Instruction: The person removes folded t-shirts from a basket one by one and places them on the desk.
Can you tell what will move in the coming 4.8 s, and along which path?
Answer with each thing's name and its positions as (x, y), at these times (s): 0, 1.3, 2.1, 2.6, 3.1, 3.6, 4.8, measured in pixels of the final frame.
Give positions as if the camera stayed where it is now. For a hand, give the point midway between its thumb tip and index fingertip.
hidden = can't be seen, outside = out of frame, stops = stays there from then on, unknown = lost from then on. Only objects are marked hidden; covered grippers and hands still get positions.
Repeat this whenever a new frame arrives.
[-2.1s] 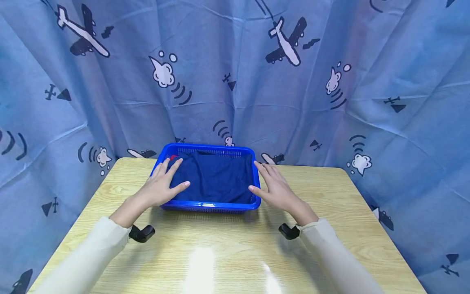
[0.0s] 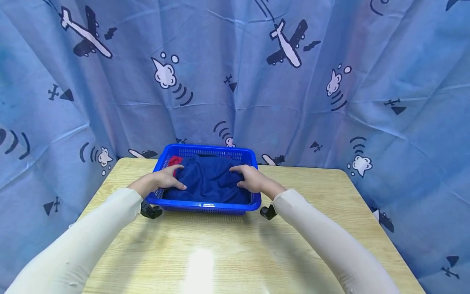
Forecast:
navy blue folded t-shirt: (210, 180) (210, 180) (211, 175) (216, 171) (224, 164) (238, 159) (287, 152)
left hand: (193, 177) (195, 177) (194, 170) (198, 165) (204, 159) (218, 153) (263, 146)
right hand: (241, 176) (239, 174) (247, 163) (253, 157) (262, 150) (276, 144) (324, 137)

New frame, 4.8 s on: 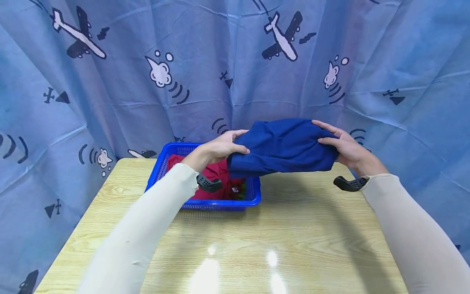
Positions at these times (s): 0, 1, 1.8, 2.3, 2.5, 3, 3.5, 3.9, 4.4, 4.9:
navy blue folded t-shirt: (284, 147) (300, 160) (298, 167) (293, 177) (292, 182) stops
left hand: (260, 142) (281, 155) (279, 161) (279, 169) (277, 174) (280, 168) (284, 171) (276, 174) (253, 174) (238, 176)
right hand: (321, 131) (334, 144) (326, 155) (320, 167) (319, 173) (322, 166) (310, 158) (296, 157) (280, 159) (265, 160)

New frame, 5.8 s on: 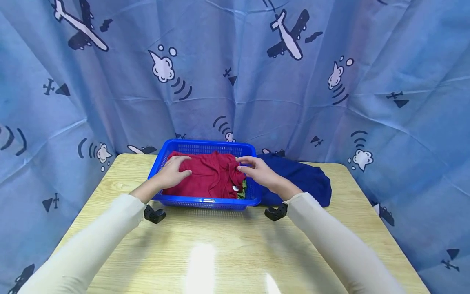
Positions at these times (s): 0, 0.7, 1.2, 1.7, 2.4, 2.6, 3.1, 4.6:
left hand: (199, 164) (193, 165) (191, 166) (190, 166) (193, 169) (192, 169) (197, 171) (197, 176)
right hand: (245, 165) (237, 165) (237, 167) (237, 165) (237, 163) (235, 162) (229, 168) (222, 178)

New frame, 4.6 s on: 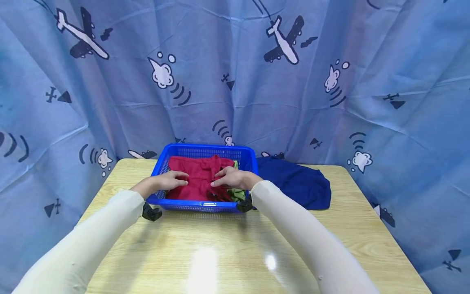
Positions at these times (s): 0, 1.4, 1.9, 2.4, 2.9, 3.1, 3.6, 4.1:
red folded t-shirt: (201, 178) (204, 172) (206, 176) (211, 171) (218, 164) (220, 161) (230, 150) (256, 147)
left hand: (197, 179) (190, 164) (192, 166) (195, 163) (200, 157) (201, 155) (208, 144) (231, 137)
right hand: (221, 181) (232, 159) (236, 162) (244, 157) (251, 148) (255, 146) (268, 134) (297, 129)

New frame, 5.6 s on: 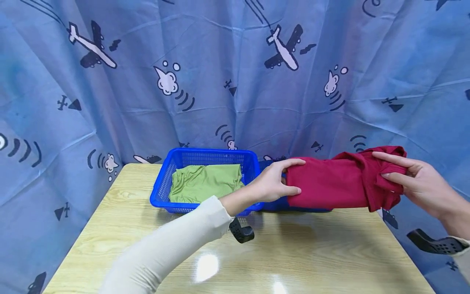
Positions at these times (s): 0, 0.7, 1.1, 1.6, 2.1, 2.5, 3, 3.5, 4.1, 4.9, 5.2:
red folded t-shirt: (345, 182) (369, 203) (365, 214) (355, 230) (352, 235) stops
left hand: (311, 177) (340, 203) (337, 216) (332, 231) (328, 237) (327, 236) (329, 238) (329, 238) (329, 238) (309, 226) (302, 224)
right hand: (383, 164) (410, 185) (400, 197) (386, 212) (381, 221) (380, 224) (380, 227) (383, 227) (383, 227) (360, 199) (343, 197)

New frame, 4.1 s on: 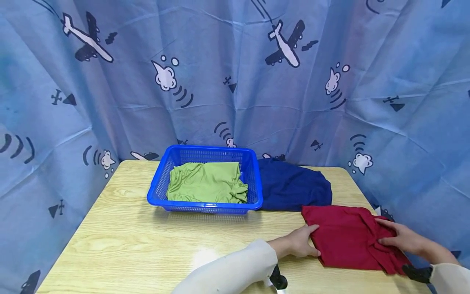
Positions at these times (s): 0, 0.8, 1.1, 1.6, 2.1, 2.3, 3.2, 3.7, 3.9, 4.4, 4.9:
left hand: (327, 237) (308, 226) (301, 224) (289, 223) (269, 211) (261, 203) (221, 181) (204, 169) (202, 172) (198, 178) (195, 179)
right hand: (382, 227) (359, 199) (342, 197) (319, 193) (300, 190) (292, 188) (263, 182) (244, 174) (239, 175) (236, 176) (236, 180)

